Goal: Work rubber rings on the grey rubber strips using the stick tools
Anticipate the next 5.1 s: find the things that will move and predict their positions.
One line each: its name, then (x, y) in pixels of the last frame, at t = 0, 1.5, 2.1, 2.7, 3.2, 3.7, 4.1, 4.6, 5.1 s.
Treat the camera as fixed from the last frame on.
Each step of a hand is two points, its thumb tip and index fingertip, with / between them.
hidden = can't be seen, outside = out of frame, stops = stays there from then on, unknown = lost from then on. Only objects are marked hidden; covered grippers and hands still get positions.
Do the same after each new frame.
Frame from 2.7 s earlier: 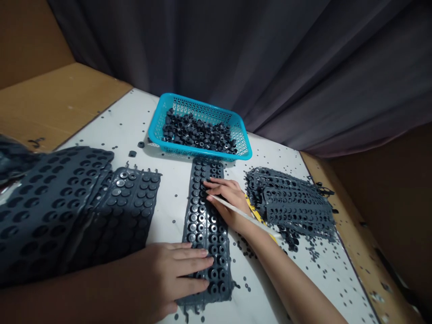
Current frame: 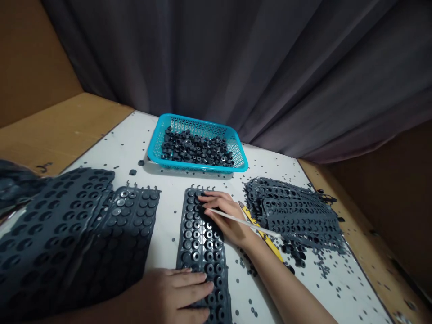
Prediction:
thin white stick tool: (243, 222) (243, 218) (239, 226) (234, 219) (230, 222) (230, 211) (239, 203) (237, 225) (232, 241)
right hand: (207, 210)/(205, 210) (206, 209)/(203, 208) (204, 209)/(202, 210) (197, 209)/(196, 210) (200, 197)/(198, 198) (197, 201)/(195, 201) (205, 190)/(202, 191) (197, 216)/(195, 216) (195, 215)/(192, 215)

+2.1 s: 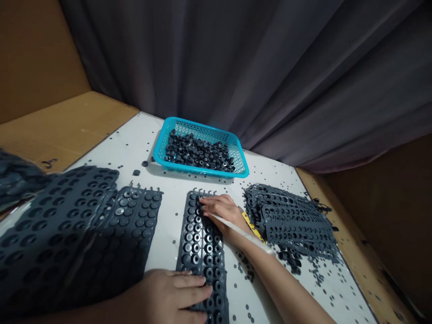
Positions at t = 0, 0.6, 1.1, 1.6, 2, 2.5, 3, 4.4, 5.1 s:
thin white stick tool: (240, 231) (235, 224) (231, 227) (231, 216) (240, 208) (238, 230) (232, 245) (250, 211) (237, 258)
left hand: outside/(202, 316) outside/(204, 317) outside/(203, 317) outside/(204, 317) outside/(205, 317) outside/(202, 317) outside/(204, 318) outside outside
right hand: (205, 213)/(203, 214) (199, 212)/(198, 214) (202, 200)/(200, 202) (199, 204)/(197, 205) (207, 194)/(205, 195) (199, 219)/(197, 219) (197, 218)/(194, 218) (217, 197)/(213, 198) (199, 233)/(195, 234)

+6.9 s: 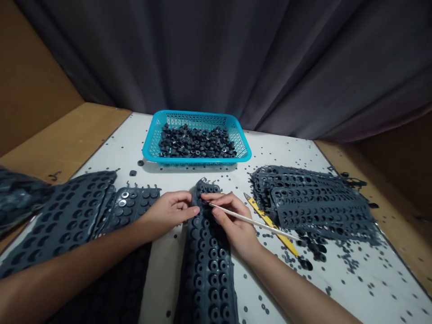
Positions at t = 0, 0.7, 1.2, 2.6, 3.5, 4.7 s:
thin white stick tool: (251, 221) (250, 223) (248, 227) (242, 288) (245, 271) (262, 274)
right hand: (214, 208)/(213, 207) (212, 211)/(212, 211) (211, 213)/(211, 210) (195, 244)/(194, 247) (204, 227)/(198, 225) (213, 238)/(209, 235)

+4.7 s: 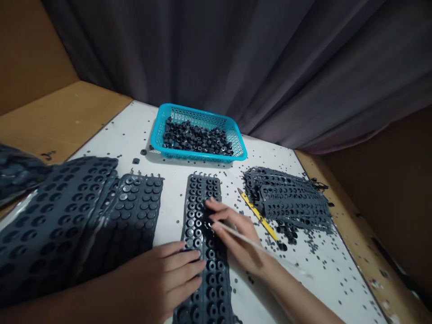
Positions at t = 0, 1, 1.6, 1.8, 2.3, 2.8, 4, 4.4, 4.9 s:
thin white stick tool: (257, 247) (245, 271) (245, 270) (251, 276) (244, 293) (252, 298) (248, 318) (240, 322) outside
right hand: (216, 221)/(213, 219) (202, 242)/(200, 238) (211, 226)/(203, 224) (206, 243)/(204, 239) (197, 255)/(194, 253) (205, 265)/(204, 260) (199, 283)/(198, 275) (195, 264)/(194, 266) (198, 291)/(199, 286)

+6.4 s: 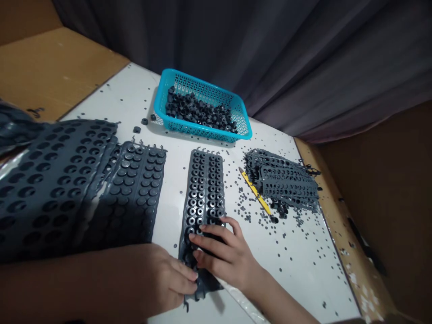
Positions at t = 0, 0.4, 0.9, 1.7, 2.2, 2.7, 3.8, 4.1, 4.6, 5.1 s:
thin white stick tool: (238, 297) (258, 276) (243, 309) (245, 307) (246, 323) outside outside outside outside (280, 274)
left hand: outside/(188, 319) (176, 297)/(186, 307) (180, 252)/(180, 254) (180, 254)/(179, 249) (180, 261)/(180, 249) (180, 262)/(179, 249) (180, 262)/(179, 248) (182, 263)/(179, 250) (177, 256)/(176, 247) (178, 262)/(174, 253)
right hand: (198, 255)/(197, 257) (218, 238)/(216, 235) (195, 282)/(193, 272) (218, 248)/(213, 254) (197, 297)/(195, 288) (195, 277)/(200, 292) (196, 285)/(196, 287) (199, 287)/(197, 289) (192, 283)/(193, 284) (241, 232)/(239, 228)

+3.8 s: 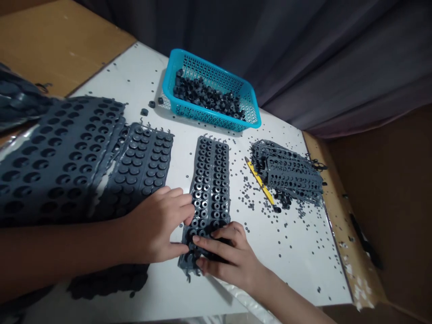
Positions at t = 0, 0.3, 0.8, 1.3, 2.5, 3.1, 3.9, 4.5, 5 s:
thin white stick tool: (244, 300) (244, 302) (238, 303) (283, 254) (239, 298) (273, 290) (238, 316) (256, 305) (265, 294)
left hand: (185, 240)/(185, 227) (187, 241)/(185, 229) (182, 234)/(182, 225) (184, 240)/(180, 231) (184, 241)/(183, 237) (185, 251)/(180, 252) (188, 254)/(183, 252) (182, 253)/(182, 249) (187, 250)/(186, 256)
right hand: (200, 261)/(201, 263) (203, 263)/(201, 264) (197, 258)/(197, 259) (246, 216)/(244, 212) (210, 241)/(209, 250) (235, 243)/(234, 239) (195, 277)/(197, 281) (222, 236)/(219, 243) (212, 281)/(203, 275)

